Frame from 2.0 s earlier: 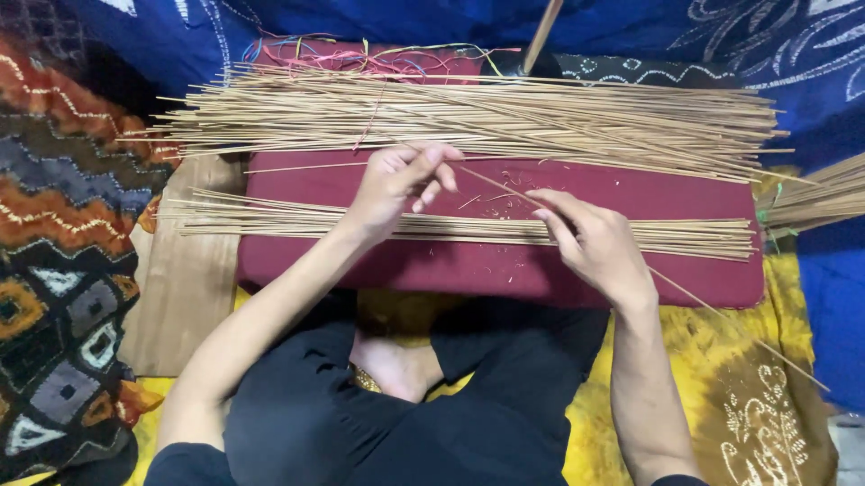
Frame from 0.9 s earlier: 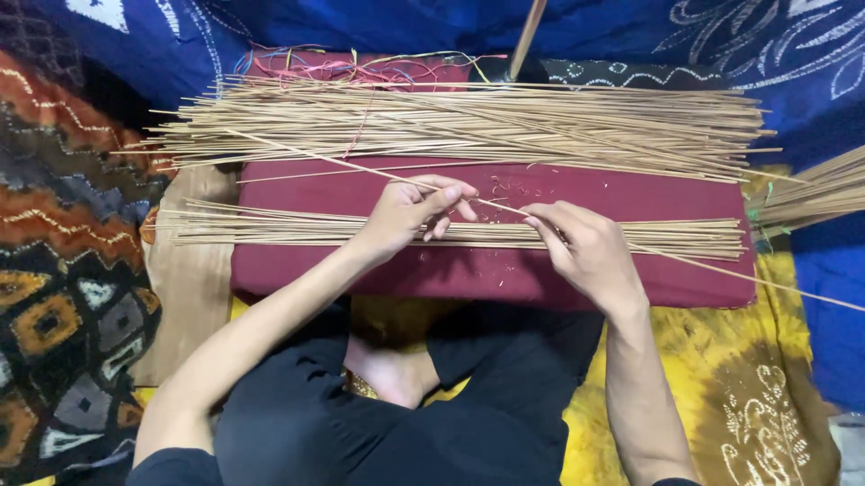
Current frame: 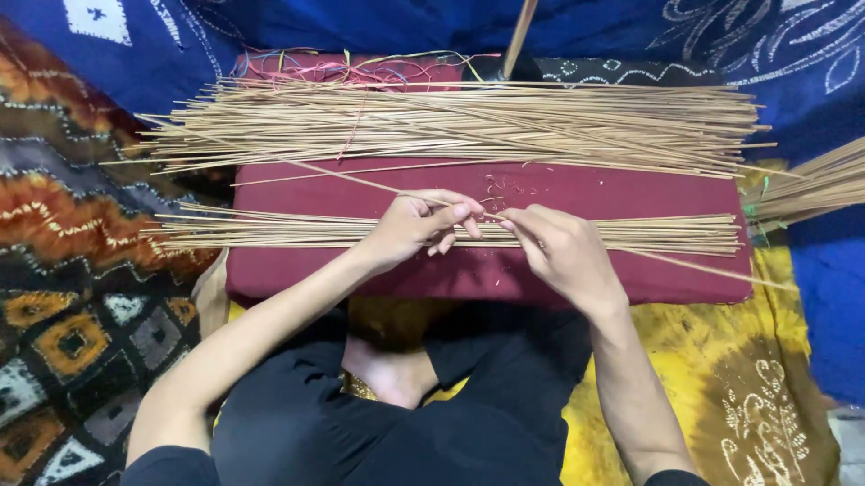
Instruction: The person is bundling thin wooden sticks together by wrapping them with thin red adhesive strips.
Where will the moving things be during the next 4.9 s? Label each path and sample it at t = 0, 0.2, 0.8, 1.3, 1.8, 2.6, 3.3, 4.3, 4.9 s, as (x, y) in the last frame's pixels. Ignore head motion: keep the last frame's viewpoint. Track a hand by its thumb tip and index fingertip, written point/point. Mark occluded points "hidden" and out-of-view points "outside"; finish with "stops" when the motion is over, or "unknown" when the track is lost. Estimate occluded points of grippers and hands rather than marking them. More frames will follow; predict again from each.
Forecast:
single thin wooden stick: (476, 213) (466, 192) (409, 197) (352, 174) (310, 148) (337, 145) (293, 171) (288, 190) (294, 198)
left hand: (464, 207)/(476, 206) (451, 183)/(464, 182) (476, 214)/(487, 207) (474, 204)/(486, 204) (456, 184)/(469, 185) (481, 228)/(501, 230) (487, 239)/(466, 226) (484, 228)/(461, 219) (472, 221)/(460, 222)
right hand: (511, 226)/(499, 220) (535, 213)/(527, 206) (509, 226)/(497, 219) (510, 226)/(504, 218) (531, 219)/(524, 211) (528, 220)/(526, 220) (510, 240)/(501, 239) (532, 228)/(523, 227) (520, 217)/(516, 217)

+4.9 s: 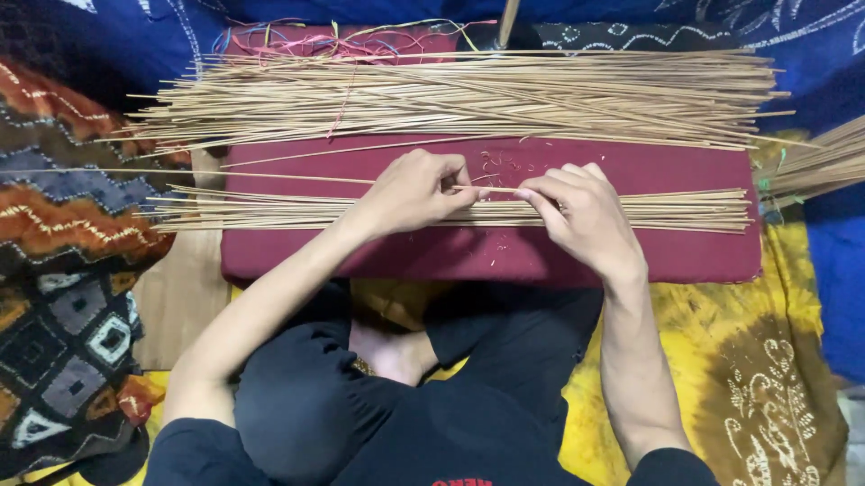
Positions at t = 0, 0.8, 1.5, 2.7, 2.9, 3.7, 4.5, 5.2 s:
single thin wooden stick: (291, 177) (286, 167) (309, 207) hidden hidden hidden hidden hidden
slim bundle of wooden sticks: (457, 213) (457, 213) (457, 213) (446, 202) stops
fanned bunch of wooden sticks: hidden hidden hidden hidden hidden hidden (503, 158) (486, 176)
left hand: (474, 198)/(461, 199) (465, 197)/(459, 197) (483, 201)/(463, 199) (436, 191)/(449, 189) (437, 192)/(452, 194) (444, 208)/(440, 193) (438, 195)/(444, 187) (439, 181)/(443, 166)
right hand: (523, 193)/(520, 193) (520, 192)/(516, 195) (522, 199)/(518, 192) (613, 187)/(613, 179) (553, 209)/(557, 180) (558, 211)/(556, 198) (529, 166)/(525, 161) (503, 188)/(502, 179)

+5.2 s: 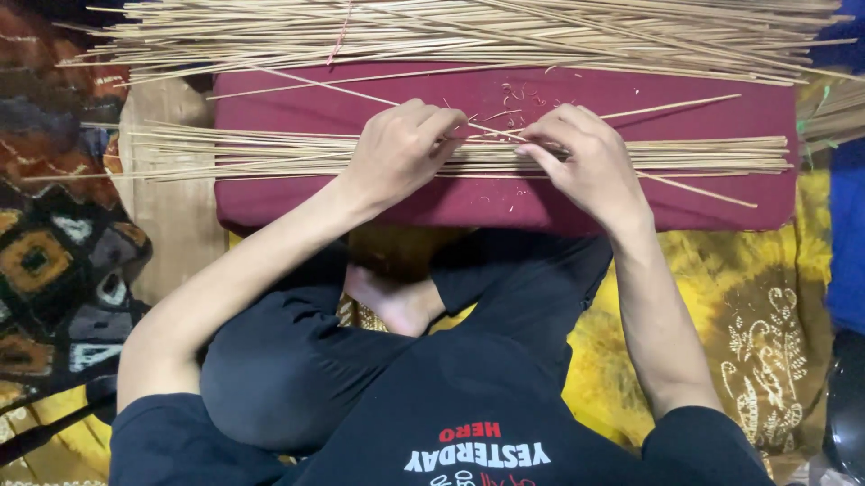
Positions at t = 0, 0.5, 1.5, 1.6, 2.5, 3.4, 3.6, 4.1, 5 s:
fanned bunch of wooden sticks: (507, 134) (498, 109) (495, 122) (495, 123) (495, 118) (496, 114) (497, 115) (487, 135) (489, 108)
left hand: (454, 137)/(460, 121) (464, 125)/(467, 106) (456, 137)/(470, 136) (456, 135)/(471, 133) (449, 165)/(443, 159) (448, 177)/(458, 174) (447, 173)/(451, 168) (450, 169)/(448, 164) (485, 189)/(474, 185)
right hand: (525, 149)/(525, 139) (533, 134)/(531, 117) (529, 136)/(524, 127) (523, 141)/(520, 133) (533, 133)/(528, 125) (530, 130)/(529, 119) (529, 131)/(526, 119) (513, 158)/(511, 133) (526, 129)/(513, 113)

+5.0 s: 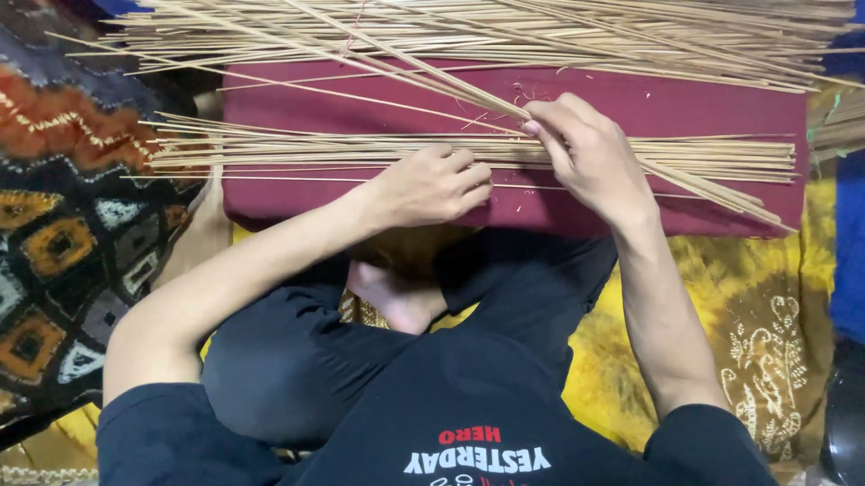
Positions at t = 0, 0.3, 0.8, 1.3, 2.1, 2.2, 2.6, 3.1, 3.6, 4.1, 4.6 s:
fanned bunch of wooden sticks: (497, 107) (498, 105) (501, 124) (499, 120) stops
left hand: (492, 188)/(481, 184) (477, 183)/(477, 171) (489, 176)/(480, 176) (457, 147)/(457, 145) (459, 175)/(454, 160) (460, 170)/(455, 157) (462, 140)/(460, 133) (453, 157)/(453, 158) (466, 144)/(468, 140) (449, 145)/(452, 142) (459, 143)/(455, 141)

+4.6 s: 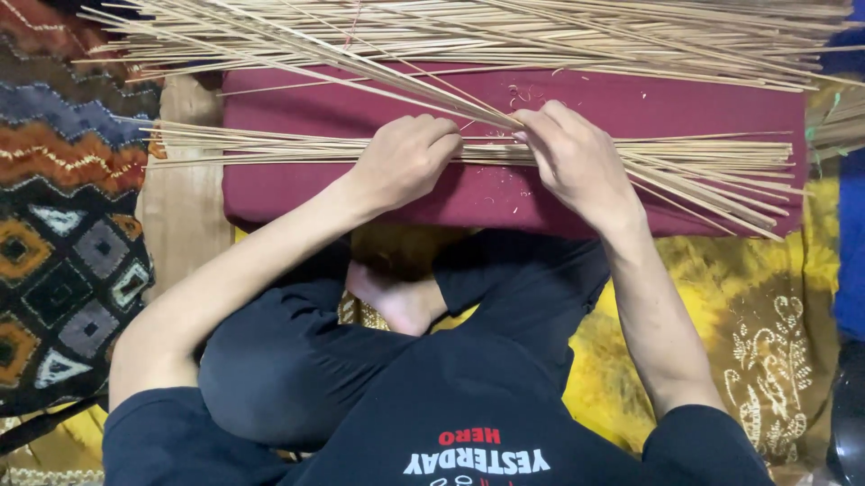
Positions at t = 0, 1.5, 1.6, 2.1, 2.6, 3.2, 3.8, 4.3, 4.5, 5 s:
left hand: (458, 142)/(455, 141) (469, 178)/(462, 174) (461, 154)/(458, 152) (454, 139)/(457, 132) (465, 176)/(478, 161) (445, 144)/(462, 146) (465, 160)/(473, 156) (452, 153)/(452, 151) (454, 165)/(462, 150) (446, 149)/(467, 130)
right hand: (521, 134)/(515, 119) (516, 140)/(510, 125) (518, 140)/(515, 121) (521, 134)/(513, 122) (521, 133)/(513, 115) (521, 132)/(514, 119) (521, 123)/(512, 107) (496, 149)/(508, 116) (486, 161)/(511, 115) (507, 145)/(523, 127)

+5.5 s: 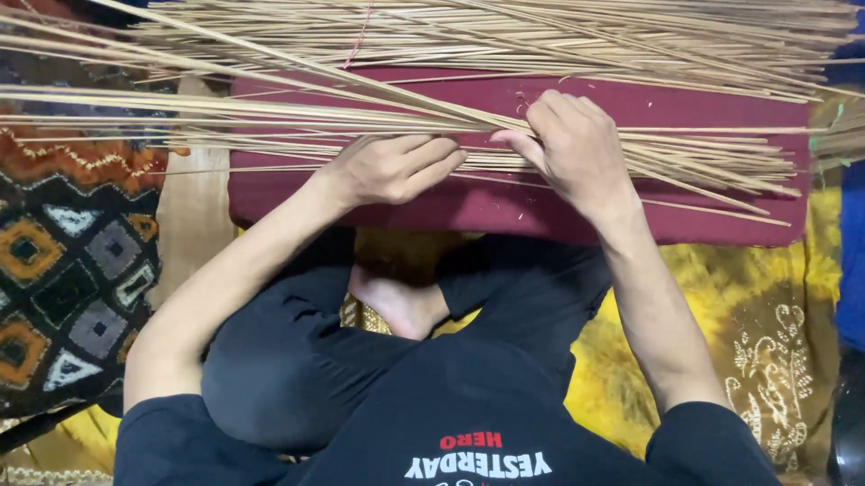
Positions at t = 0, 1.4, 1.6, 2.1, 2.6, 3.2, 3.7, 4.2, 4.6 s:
fanned bunch of wooden sticks: (489, 123) (492, 115) (492, 115) (492, 115) (492, 113) (486, 121) (491, 110) (492, 118) (492, 101)
left hand: (447, 161)/(456, 150) (462, 175)/(462, 166) (463, 169)/(460, 152) (454, 151)/(468, 135) (454, 150)/(444, 148) (463, 166)/(474, 154) (449, 157)/(460, 148) (456, 145)/(458, 140) (464, 159)/(477, 145)
right hand: (494, 138)/(539, 132) (502, 131)/(522, 126) (503, 132)/(520, 127) (500, 130)/(525, 120) (500, 128)/(523, 127) (494, 136)/(511, 127) (496, 129)/(522, 119) (510, 135)/(522, 129) (503, 119)/(533, 113)

